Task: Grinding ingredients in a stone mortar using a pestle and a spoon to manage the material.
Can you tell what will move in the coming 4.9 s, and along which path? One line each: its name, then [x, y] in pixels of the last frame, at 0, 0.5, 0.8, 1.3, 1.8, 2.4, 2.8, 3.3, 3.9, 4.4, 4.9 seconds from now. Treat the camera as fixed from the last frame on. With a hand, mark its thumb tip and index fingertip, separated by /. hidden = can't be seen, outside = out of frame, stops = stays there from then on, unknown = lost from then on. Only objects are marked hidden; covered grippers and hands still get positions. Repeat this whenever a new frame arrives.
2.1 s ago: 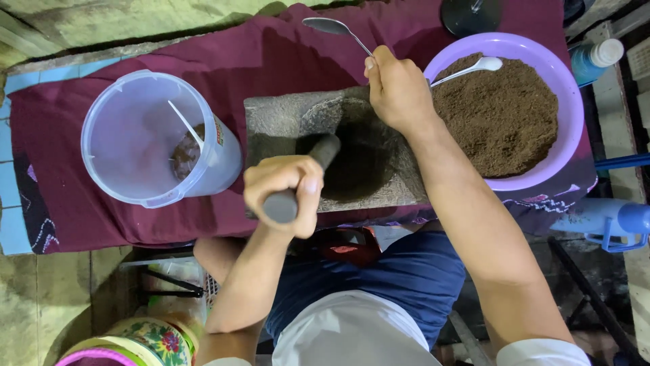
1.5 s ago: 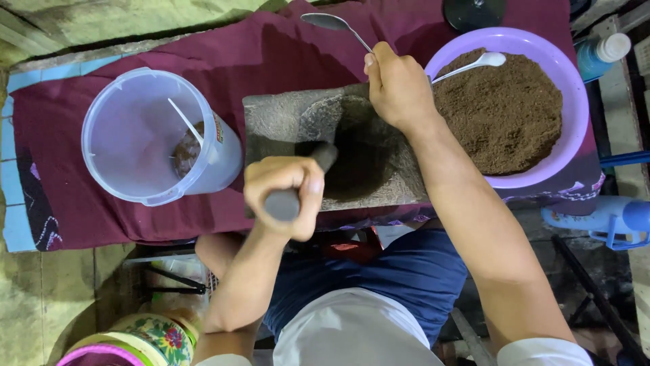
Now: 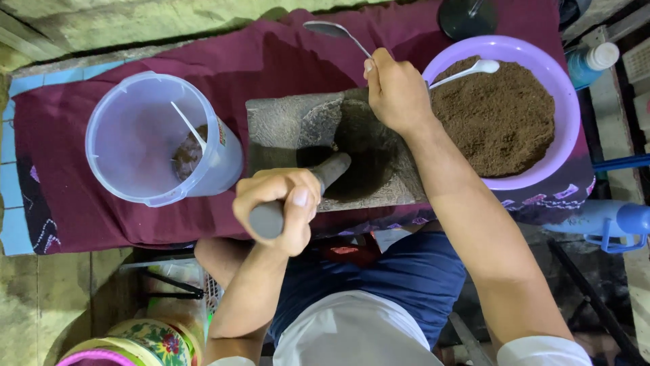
dark gray pestle: [310, 185] [316, 182] [324, 172] [309, 183] [311, 186] [310, 185] [325, 184] [318, 179] [315, 170] [311, 168] [305, 188]
left hand: [307, 184]/[292, 215] [322, 175]/[306, 206] [329, 165]/[321, 191] [299, 194]/[285, 219] [311, 179]/[304, 213] [320, 181]/[295, 212] [343, 179]/[313, 203] [334, 168]/[302, 197] [326, 155]/[298, 185] [328, 162]/[307, 193] [301, 198]/[279, 228]

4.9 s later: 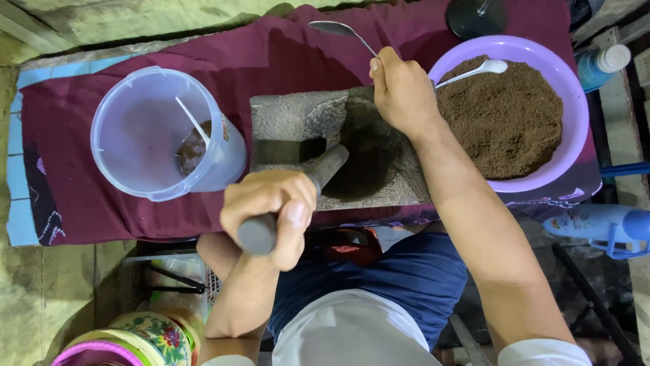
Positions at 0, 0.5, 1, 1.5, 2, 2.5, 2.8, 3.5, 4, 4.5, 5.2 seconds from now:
dark gray pestle: [307, 187] [308, 183] [327, 181] [334, 179] [323, 173] [316, 182] [327, 180] [313, 180] [317, 177] [327, 186] [325, 195]
metal spoon: [362, 40] [361, 40] [361, 40] [361, 40] [362, 40] [362, 41] [362, 40] [361, 42] [360, 38] [360, 53] [361, 56]
rectangular stone mortar: [339, 149] [339, 149] [339, 149] [339, 149] [339, 149] [339, 149] [339, 149] [339, 149] [339, 149] [332, 160] [337, 172]
left hand: [302, 197]/[279, 226] [309, 175]/[304, 207] [340, 181]/[313, 207] [353, 177]/[325, 203] [324, 171]/[323, 198] [306, 192]/[292, 217] [342, 178]/[319, 205] [321, 172]/[297, 203] [332, 170]/[301, 196] [345, 195]/[325, 220] [336, 189]/[305, 216]
right hand: [375, 62]/[378, 73] [374, 64]/[378, 74] [375, 64]/[379, 74] [376, 63]/[379, 74] [375, 63]/[379, 74] [375, 64]/[379, 74] [375, 63]/[378, 74] [374, 65]/[379, 77] [373, 62]/[379, 73] [378, 79]/[385, 87] [379, 82]/[385, 91]

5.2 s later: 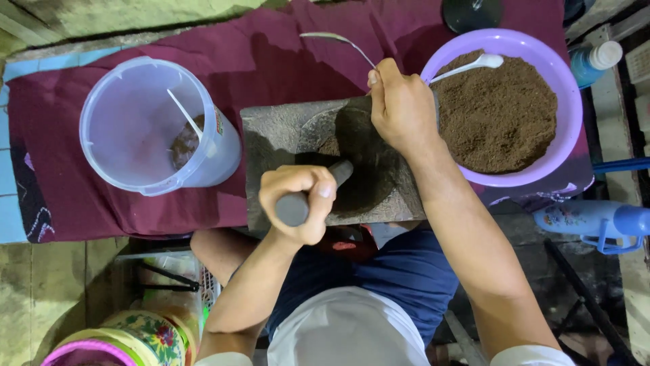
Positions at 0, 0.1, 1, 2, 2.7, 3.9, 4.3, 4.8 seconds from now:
dark gray pestle: [321, 186] [317, 191] [334, 188] [310, 203] [317, 184] [313, 161] [304, 160] [304, 162]
metal spoon: [356, 48] [355, 47] [356, 43] [356, 47] [355, 48] [355, 35] stops
rectangular stone mortar: [333, 164] [334, 161] [333, 155] [332, 156] [332, 159] [330, 144] stops
left hand: [331, 179]/[300, 207] [316, 192]/[298, 225] [357, 198]/[332, 220] [323, 217]/[282, 240] [339, 181]/[302, 211] [329, 150]/[300, 182] [304, 170]/[282, 202] [309, 168]/[286, 198]
right hand: [375, 75]/[381, 84] [373, 75]/[380, 83] [373, 71]/[379, 81] [372, 72]/[379, 81] [372, 73]/[378, 82] [369, 57]/[373, 69] stops

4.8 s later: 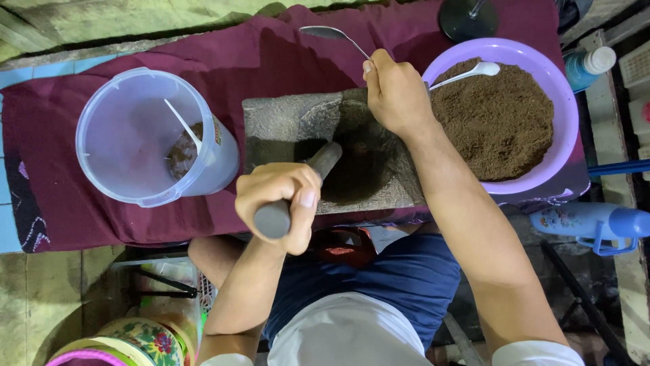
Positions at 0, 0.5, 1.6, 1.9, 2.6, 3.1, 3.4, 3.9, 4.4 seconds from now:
dark gray pestle: [308, 178] [314, 185] [321, 188] [311, 204] [314, 178] [322, 168] [314, 190] [330, 191] [327, 189]
left hand: [314, 184]/[290, 213] [330, 183]/[304, 211] [338, 180]/[308, 210] [329, 213]/[296, 243] [332, 168]/[301, 196] [347, 162]/[315, 191] [330, 188]/[302, 215] [352, 201]/[332, 223] [342, 200]/[321, 223]

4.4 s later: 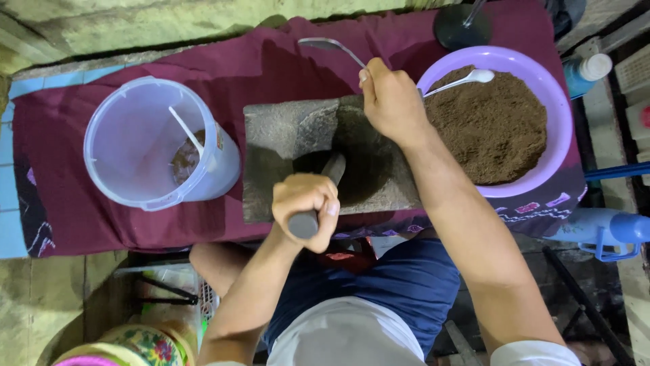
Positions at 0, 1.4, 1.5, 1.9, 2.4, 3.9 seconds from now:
dark gray pestle: [322, 188] [306, 189] [304, 196] [322, 187] [332, 186] [318, 192]
left hand: [336, 198]/[317, 222] [317, 193]/[281, 215] [317, 207]/[279, 230] [344, 181]/[310, 205] [355, 183]/[327, 209] [321, 209]/[296, 236]

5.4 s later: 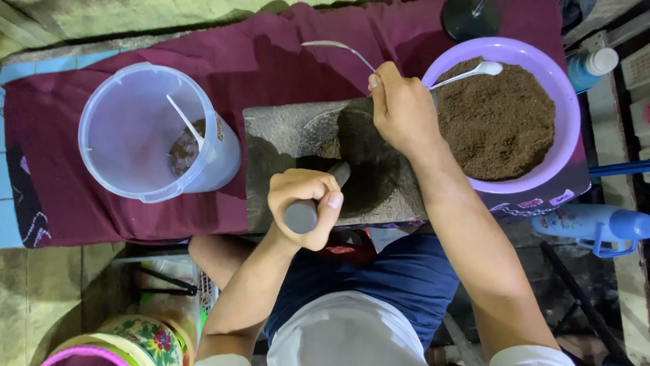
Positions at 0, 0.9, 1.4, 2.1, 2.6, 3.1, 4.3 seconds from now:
dark gray pestle: [323, 189] [325, 211] [312, 212] [322, 214] [311, 221] [311, 207] [316, 184]
metal spoon: [357, 54] [356, 54] [356, 55] [357, 56] [356, 56] [355, 56] [354, 41]
rectangular stone mortar: [334, 166] [333, 164] [334, 164] [334, 166] [333, 167] [332, 168] [334, 152]
left hand: [340, 190]/[309, 215] [330, 235]/[304, 257] [311, 239]/[280, 259] [341, 227]/[302, 248] [326, 242]/[289, 268] [325, 221]/[293, 249] [321, 197]/[298, 219]
right hand: [374, 79]/[381, 89] [374, 81]/[381, 90] [374, 81]/[381, 90] [375, 81]/[381, 92] [374, 81]/[381, 91] [373, 81]/[380, 90] [369, 63]/[376, 77]

